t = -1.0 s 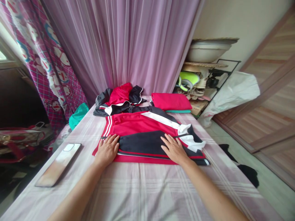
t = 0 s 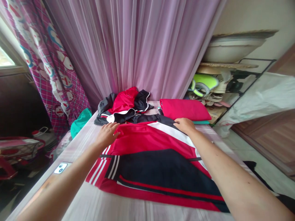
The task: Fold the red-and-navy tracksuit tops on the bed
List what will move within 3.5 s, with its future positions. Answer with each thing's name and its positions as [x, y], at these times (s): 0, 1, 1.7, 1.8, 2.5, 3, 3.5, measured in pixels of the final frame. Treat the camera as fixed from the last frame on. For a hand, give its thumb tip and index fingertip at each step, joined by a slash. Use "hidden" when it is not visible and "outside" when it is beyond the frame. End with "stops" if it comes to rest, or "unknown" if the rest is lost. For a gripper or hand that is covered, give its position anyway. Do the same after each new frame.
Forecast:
red-and-navy tracksuit top: [152, 161] [155, 165] [153, 157] [152, 155] [149, 157] [155, 159] [155, 164]
left hand: [120, 132]/[120, 124] [113, 145]/[115, 142] [118, 118]/[117, 118] [120, 120]/[119, 121] [120, 125]/[121, 124] [115, 135]/[119, 134] unknown
right hand: [174, 123]/[173, 123] [192, 151]/[185, 146] [177, 115]/[176, 114] [174, 116]/[174, 115] [164, 120]/[164, 115] [185, 134]/[181, 134] [188, 160]/[183, 163]

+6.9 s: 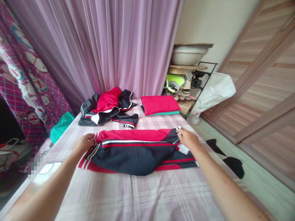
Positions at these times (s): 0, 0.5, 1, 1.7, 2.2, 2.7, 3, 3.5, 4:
left hand: [93, 137]/[94, 136] [101, 133]/[101, 132] [102, 129]/[105, 127] [107, 132]/[105, 126] [101, 133]/[102, 132] [116, 139]/[115, 132] stops
right hand: [178, 134]/[175, 132] [170, 131]/[169, 130] [166, 125]/[165, 122] [160, 133]/[161, 127] [160, 134]/[160, 128] [161, 132]/[162, 127] [163, 132]/[165, 127] [163, 131]/[165, 127] [173, 130]/[175, 128]

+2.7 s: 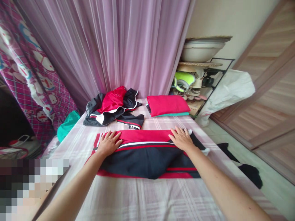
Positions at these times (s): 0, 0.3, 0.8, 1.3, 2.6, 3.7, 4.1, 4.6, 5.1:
left hand: [121, 141]/[120, 133] [120, 140]/[120, 133] [120, 139]/[119, 133] [120, 139]/[119, 133] [120, 138]/[119, 133] [112, 141]/[113, 140] [114, 136]/[114, 130] [128, 145]/[124, 136] [128, 146]/[124, 136]
right hand: [169, 135]/[170, 129] [171, 134]/[173, 129] [171, 133]/[173, 129] [183, 133]/[184, 130] [191, 133]/[187, 130] [182, 139]/[181, 141] [178, 133]/[176, 132] [165, 144]/[166, 135] [153, 136]/[152, 129]

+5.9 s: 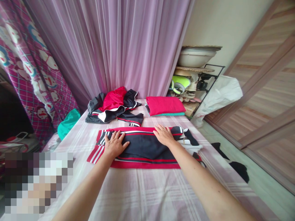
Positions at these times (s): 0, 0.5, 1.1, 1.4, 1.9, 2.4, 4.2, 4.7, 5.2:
red-and-navy tracksuit top: [145, 147] [145, 147] [145, 147] [145, 147] [145, 147] [147, 149] [165, 148] [162, 147] [147, 138]
right hand: [157, 131]/[156, 126] [167, 128]/[169, 125] [154, 142]/[153, 135] [154, 142]/[153, 135] unknown

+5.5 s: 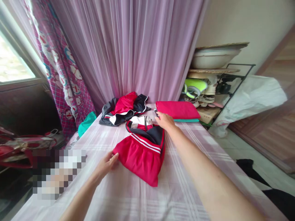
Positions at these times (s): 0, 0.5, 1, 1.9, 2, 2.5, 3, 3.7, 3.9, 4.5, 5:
red-and-navy tracksuit top: [142, 147] [143, 155] [142, 157] [140, 151] [140, 151] [139, 152] [139, 150] [139, 150] [140, 149] [139, 155] [140, 143]
left hand: [121, 152]/[119, 152] [125, 165]/[119, 167] unknown
right hand: [157, 117]/[157, 112] [159, 138]/[161, 135] [158, 128]/[159, 129] [162, 141]/[161, 138] [164, 149]/[163, 148] [163, 161]/[169, 166] [163, 153]/[163, 156] [166, 177]/[158, 160] [167, 175]/[157, 158] [163, 154]/[163, 158] [153, 134]/[157, 129]

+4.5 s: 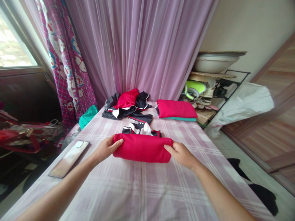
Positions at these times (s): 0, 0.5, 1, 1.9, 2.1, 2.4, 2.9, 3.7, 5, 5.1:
red-and-navy tracksuit top: [142, 145] [141, 136] [141, 137] [141, 137] [142, 137] [143, 140] [142, 139] [145, 144] stops
left hand: [124, 139]/[124, 141] [131, 126]/[126, 122] [138, 125]/[138, 120] [129, 132]/[129, 128] [126, 134]/[124, 128] [125, 138]/[125, 129] [126, 139]/[121, 134] [143, 131]/[144, 126] [132, 137]/[131, 130] [131, 138]/[130, 132]
right hand: [164, 144]/[163, 149] [154, 129]/[157, 125] [145, 124]/[145, 118] [157, 135]/[160, 131] [157, 137]/[162, 134] [160, 140]/[163, 136] [159, 139]/[160, 143] [150, 130]/[150, 124] [159, 141]/[161, 135] [160, 142]/[161, 136]

